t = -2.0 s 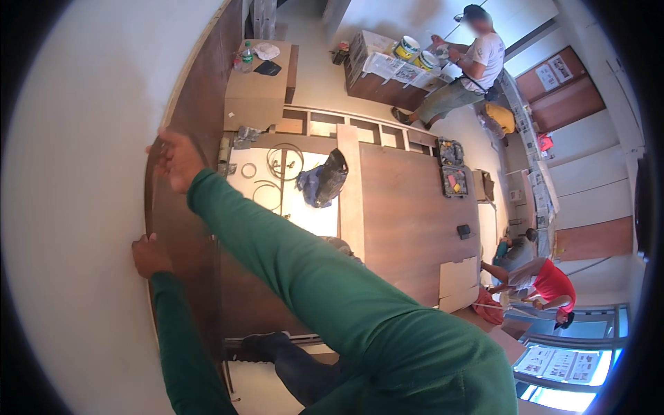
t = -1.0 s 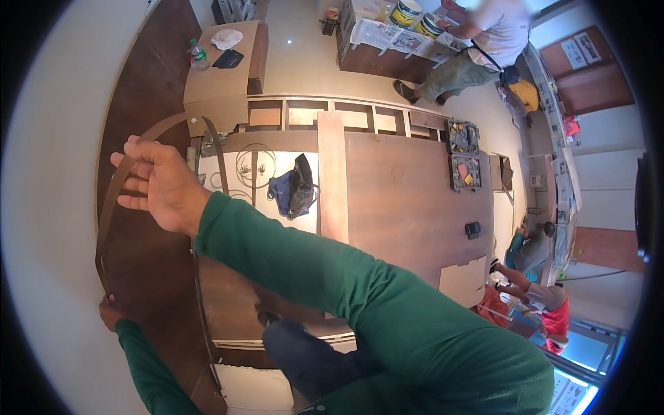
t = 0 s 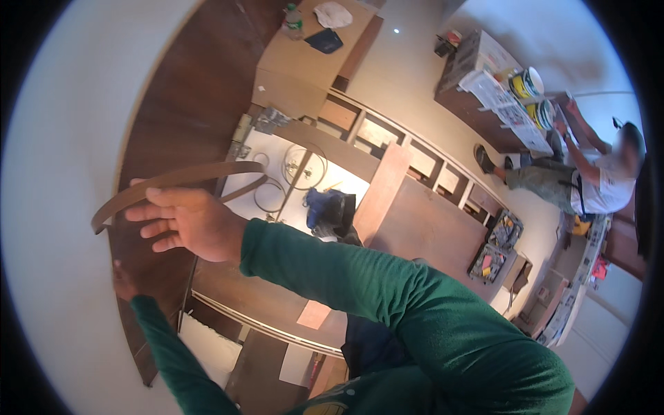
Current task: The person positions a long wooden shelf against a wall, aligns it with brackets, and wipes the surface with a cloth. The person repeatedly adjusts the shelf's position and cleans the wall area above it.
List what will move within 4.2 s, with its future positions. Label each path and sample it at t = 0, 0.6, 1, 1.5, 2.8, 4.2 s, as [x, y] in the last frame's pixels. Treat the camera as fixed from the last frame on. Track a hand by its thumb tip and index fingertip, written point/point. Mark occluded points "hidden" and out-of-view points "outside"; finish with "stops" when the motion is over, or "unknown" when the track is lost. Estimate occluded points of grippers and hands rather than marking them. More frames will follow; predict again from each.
brown edge banding strip: [171, 177] [151, 141] [151, 141] [151, 141] [152, 169] [150, 127]
left hand: [118, 261]/[115, 262] [106, 181]/[112, 166] [362, 260]/[362, 267] [409, 316]/[411, 314] [483, 245]/[484, 250] [130, 253]/[121, 244]
right hand: [154, 187]/[134, 188] [143, 149]/[134, 163] [423, 124]/[432, 123] [476, 123]/[483, 126] [187, 157]/[178, 141] [182, 28]/[192, 15]

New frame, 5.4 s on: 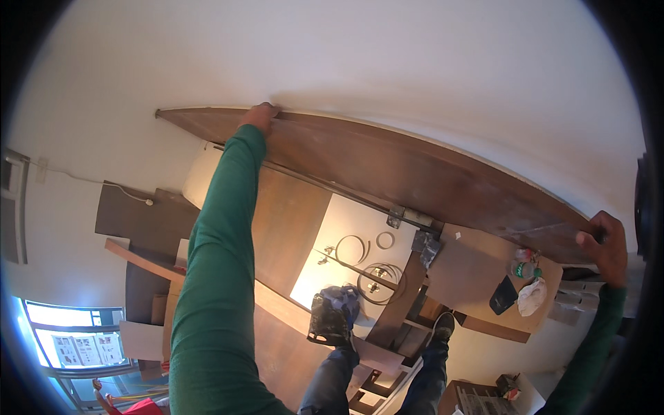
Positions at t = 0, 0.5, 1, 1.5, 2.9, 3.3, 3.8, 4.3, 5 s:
brown edge banding strip: [425, 146] [427, 147] [452, 153] [470, 157] [505, 170] [508, 172] [523, 180] [526, 182] [535, 189]
left hand: [268, 123]/[279, 109] [258, 125]/[265, 111] [286, 127]/[295, 113] [288, 126]/[297, 117] [320, 134]/[327, 121] [314, 134]/[322, 125] [362, 148]/[361, 132] [362, 146]/[360, 136] [393, 155]/[395, 140]
right hand: [584, 236]/[596, 229] [603, 237]/[609, 248] [601, 236]/[606, 242] [604, 233]/[607, 227] [607, 235]/[609, 228] [606, 232]/[608, 226] [598, 237]/[605, 229] [594, 235]/[601, 228] [593, 234]/[600, 226]

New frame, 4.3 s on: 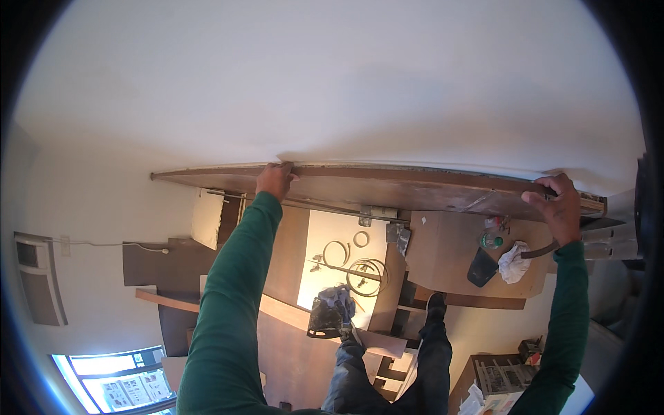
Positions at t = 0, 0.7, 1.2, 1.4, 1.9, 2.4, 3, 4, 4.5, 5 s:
brown edge banding strip: [410, 174] [421, 176] [435, 179] [442, 181] [464, 189] [462, 187] [446, 180] [452, 179] [463, 180] [460, 180]
left hand: [294, 177]/[291, 169] [317, 178]/[315, 166] [325, 184]/[319, 167] [336, 180]/[332, 168] [332, 179]/[334, 166] [331, 179]/[333, 166] [333, 181]/[336, 167] [351, 181]/[353, 168] [369, 185]/[369, 168] [367, 182]/[370, 167]
right hand: [531, 197]/[541, 186] [532, 194]/[542, 182] [564, 207]/[568, 204] [571, 210]/[573, 205] [580, 225]/[582, 212] [565, 217]/[565, 207] [561, 201]/[562, 189] stops

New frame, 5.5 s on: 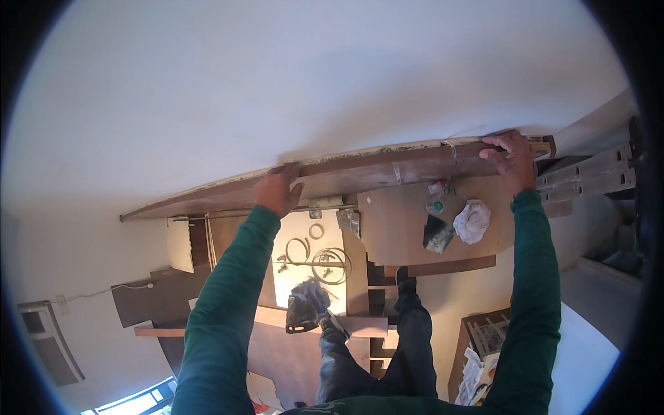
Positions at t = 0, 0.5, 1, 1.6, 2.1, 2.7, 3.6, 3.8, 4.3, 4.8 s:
brown edge banding strip: [363, 161] [368, 160] [377, 158] [357, 161] [366, 160] [415, 154] [420, 151] [425, 152] [424, 152] [436, 152]
left hand: [300, 185]/[298, 165] [341, 173]/[337, 158] [366, 176]/[358, 157] [336, 175]/[333, 160] [270, 180]/[263, 172] [399, 168]/[400, 152] [398, 162]/[402, 152] [395, 164]/[400, 153] [407, 167]/[407, 154] [435, 161]/[430, 146]
right hand: [486, 155]/[492, 141] [482, 155]/[488, 142] [483, 156]/[489, 143] [482, 155]/[489, 141] [483, 156]/[489, 142] [479, 156]/[484, 143] [528, 168]/[524, 171] [536, 162]/[536, 169] [538, 141]/[537, 147] [539, 141]/[539, 157]

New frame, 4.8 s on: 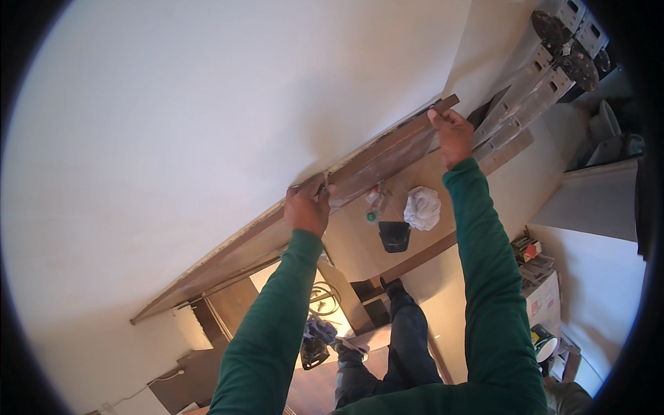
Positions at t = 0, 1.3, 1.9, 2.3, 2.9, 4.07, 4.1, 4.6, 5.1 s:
left hand: [331, 190]/[322, 179] [327, 196]/[322, 177] [366, 181]/[356, 162] [355, 170]/[354, 171] [386, 153]/[376, 153] [424, 133]/[422, 124] [423, 133]/[421, 124] [424, 133]/[424, 123] [396, 149]/[387, 135]
right hand: [431, 112]/[439, 127] [437, 112]/[446, 122] [437, 110]/[444, 122] [433, 111]/[444, 124] [438, 109]/[449, 108] [440, 106]/[444, 111] [439, 106]/[443, 111] [434, 111]/[461, 120] [430, 104]/[443, 111]

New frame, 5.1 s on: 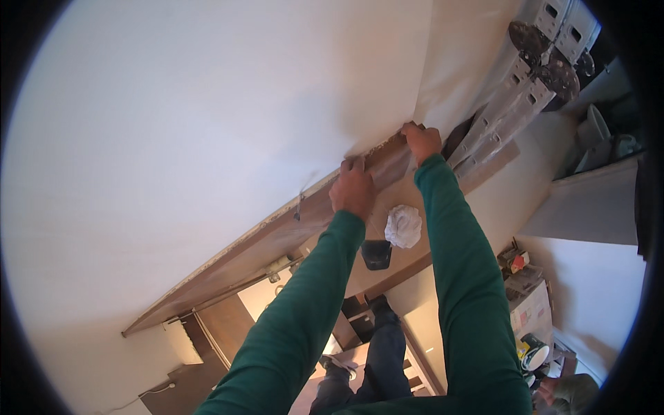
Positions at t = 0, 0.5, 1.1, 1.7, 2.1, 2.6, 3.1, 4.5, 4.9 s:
brown edge banding strip: [304, 204] [304, 204] [305, 207] [170, 344] stops
white cloth: [403, 226] [403, 226] [403, 226] [403, 226] [403, 226] [403, 226] [403, 226] [388, 254] [352, 390]
left hand: [368, 173]/[359, 160] [358, 180]/[352, 170] [351, 166]/[353, 167] [387, 361]/[386, 348] outside outside outside [405, 410]/[407, 412] [373, 381]/[351, 394]
right hand: [402, 127]/[417, 132] [386, 171]/[381, 145] [386, 177]/[382, 146] [396, 174]/[390, 139] [388, 217]/[392, 189] [398, 339]/[407, 334] [461, 360]/[471, 351] [379, 249]/[375, 241] [352, 379]/[346, 377]

